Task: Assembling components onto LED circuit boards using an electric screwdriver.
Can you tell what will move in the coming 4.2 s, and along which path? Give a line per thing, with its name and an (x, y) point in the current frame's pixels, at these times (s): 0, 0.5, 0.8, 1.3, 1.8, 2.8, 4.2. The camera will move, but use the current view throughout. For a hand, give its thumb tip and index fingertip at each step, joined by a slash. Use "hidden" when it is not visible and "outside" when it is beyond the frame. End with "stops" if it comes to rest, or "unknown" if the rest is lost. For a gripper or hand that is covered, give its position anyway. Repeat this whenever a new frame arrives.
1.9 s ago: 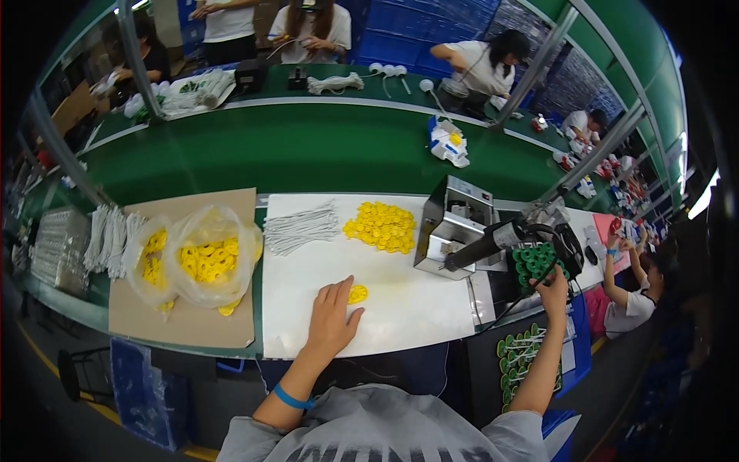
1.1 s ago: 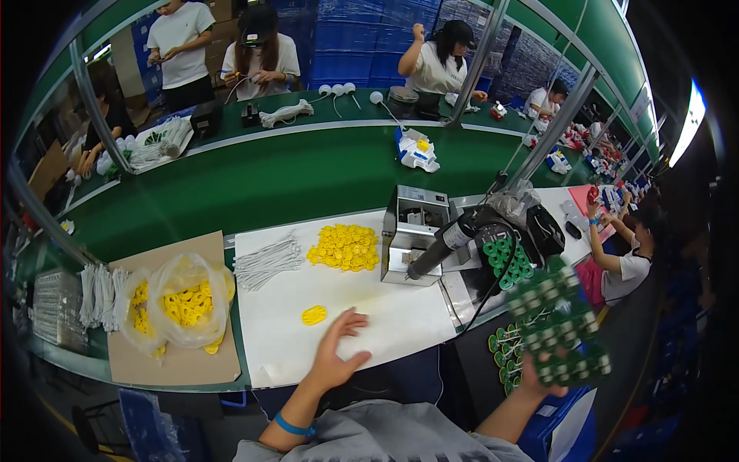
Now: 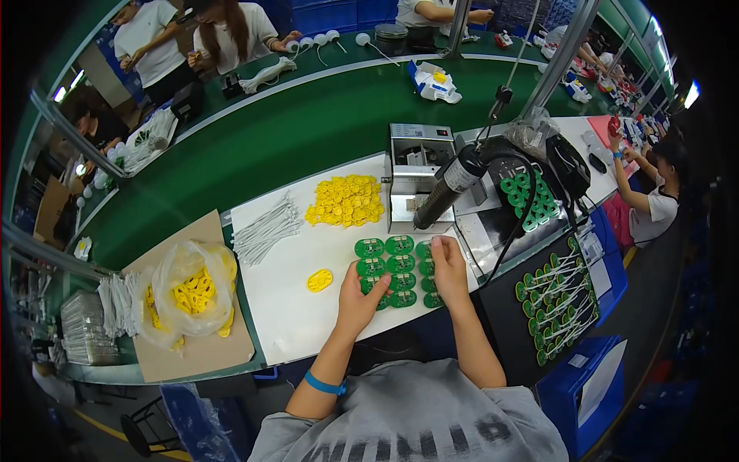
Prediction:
green circuit board panel: (388, 273) (393, 285) (390, 287) (395, 279) (389, 279) (376, 320) (361, 282)
left hand: (388, 278)/(380, 265) (379, 276)/(383, 269) (374, 274)/(387, 277) (385, 275)/(371, 246) (383, 285)/(373, 256) (371, 320)/(392, 284) (362, 293)/(357, 275)
right hand: (435, 239)/(429, 244) (421, 258)/(412, 254) (415, 257)/(397, 259) (422, 258)/(411, 255) (412, 260)/(404, 253) (421, 267)/(393, 294) (399, 241)/(387, 248)

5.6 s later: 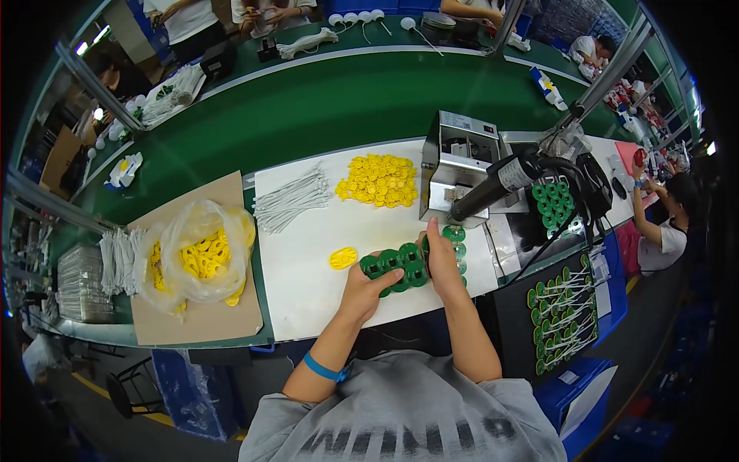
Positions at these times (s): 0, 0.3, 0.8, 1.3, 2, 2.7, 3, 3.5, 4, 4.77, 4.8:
green circuit board panel: (397, 267) (391, 265) (392, 269) (398, 268) (392, 270) (397, 281) (390, 280) (381, 268) (399, 262) stops
left hand: (401, 272)/(398, 257) (397, 268)/(394, 253) (403, 276)/(395, 258) (405, 276)/(399, 260) (400, 275)/(395, 260) (406, 285)/(404, 273) (402, 280)/(403, 269) (391, 272)/(384, 251) (394, 269)/(392, 252) stops
right hand: (430, 219)/(419, 253) (428, 229)/(426, 234) (417, 243)/(414, 249) (425, 251)/(416, 247) (420, 242)/(403, 249) (427, 235)/(415, 267) (429, 227)/(416, 245) (396, 274)/(397, 265) (414, 254)/(411, 251) stops

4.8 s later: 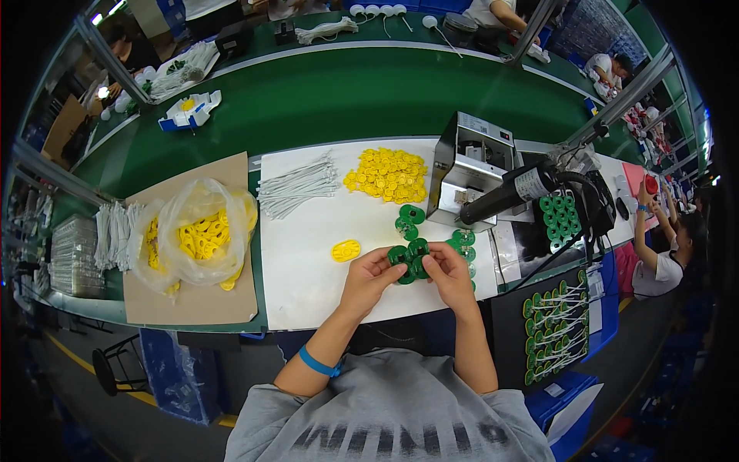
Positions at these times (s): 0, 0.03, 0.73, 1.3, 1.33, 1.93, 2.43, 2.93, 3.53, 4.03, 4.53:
green circuit board panel: (410, 260) (410, 260) (411, 265) (412, 266) (412, 266) (411, 268) (413, 269) (403, 265) (423, 255) (445, 250) (459, 255)
green circuit board strip: (466, 260) (466, 260) (466, 260) (466, 260) (466, 260) (466, 260) (466, 260) (466, 260) (472, 262) (489, 263) (506, 270)
left hand: (403, 268)/(403, 250) (403, 268)/(403, 250) (408, 273)/(409, 256) (410, 278)/(410, 260) (410, 277)/(410, 260) (409, 281)/(414, 266) (413, 281)/(417, 267) (408, 267)/(406, 245) (433, 272)/(420, 230) (465, 263)/(450, 215) (476, 284)/(479, 248)
right hand: (423, 258)/(421, 248) (423, 258)/(421, 248) (428, 245)/(421, 251) (434, 238)/(428, 253) (435, 238)/(429, 252) (429, 229)/(421, 258) (436, 226)/(424, 260) (452, 223)/(439, 248) (480, 266)/(490, 255) (494, 279)/(506, 257) (521, 284)/(527, 267)

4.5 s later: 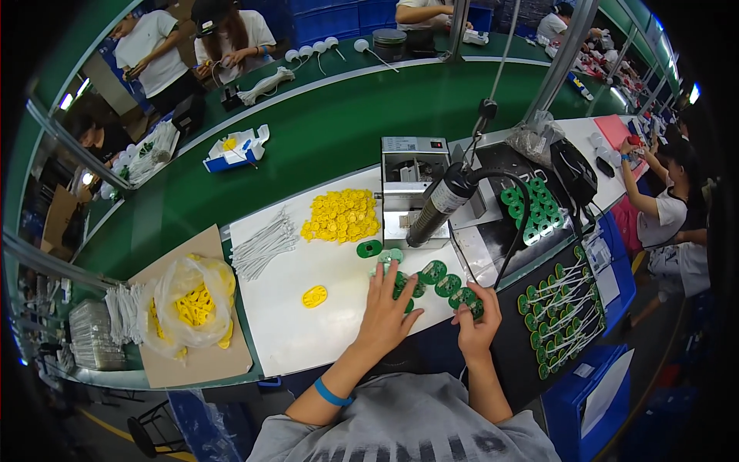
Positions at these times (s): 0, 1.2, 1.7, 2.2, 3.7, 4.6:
green circuit board panel: (403, 286) (379, 273) stops
green circuit board strip: (455, 291) (425, 313) (366, 313) (361, 313) (368, 337) (363, 321)
left hand: (421, 313)/(413, 278) (377, 308)/(392, 297) (363, 324)/(369, 306) (340, 329)/(332, 281) (370, 333)/(364, 335) (360, 325)/(365, 312)
right hand: (465, 306)/(468, 287) (443, 305)/(438, 296) (383, 304)/(385, 286) (387, 295)/(378, 275) (369, 296)/(376, 323) (367, 301)/(369, 305)

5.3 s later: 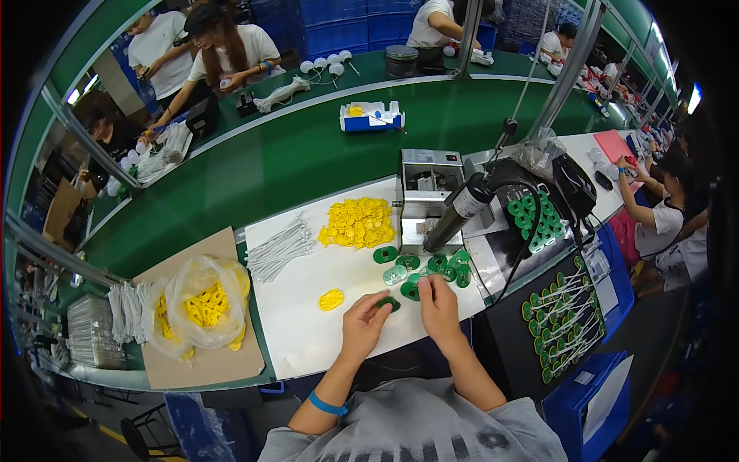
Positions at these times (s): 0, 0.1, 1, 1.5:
green circuit board panel: (401, 269) (401, 269) (410, 272) (386, 281)
left hand: (392, 310)/(396, 300) (392, 306)/(389, 288) (418, 301)/(399, 266) (340, 316)/(315, 286)
right hand: (421, 282)/(422, 283) (433, 281)/(436, 272) (463, 284)/(475, 265) (417, 306)/(415, 296)

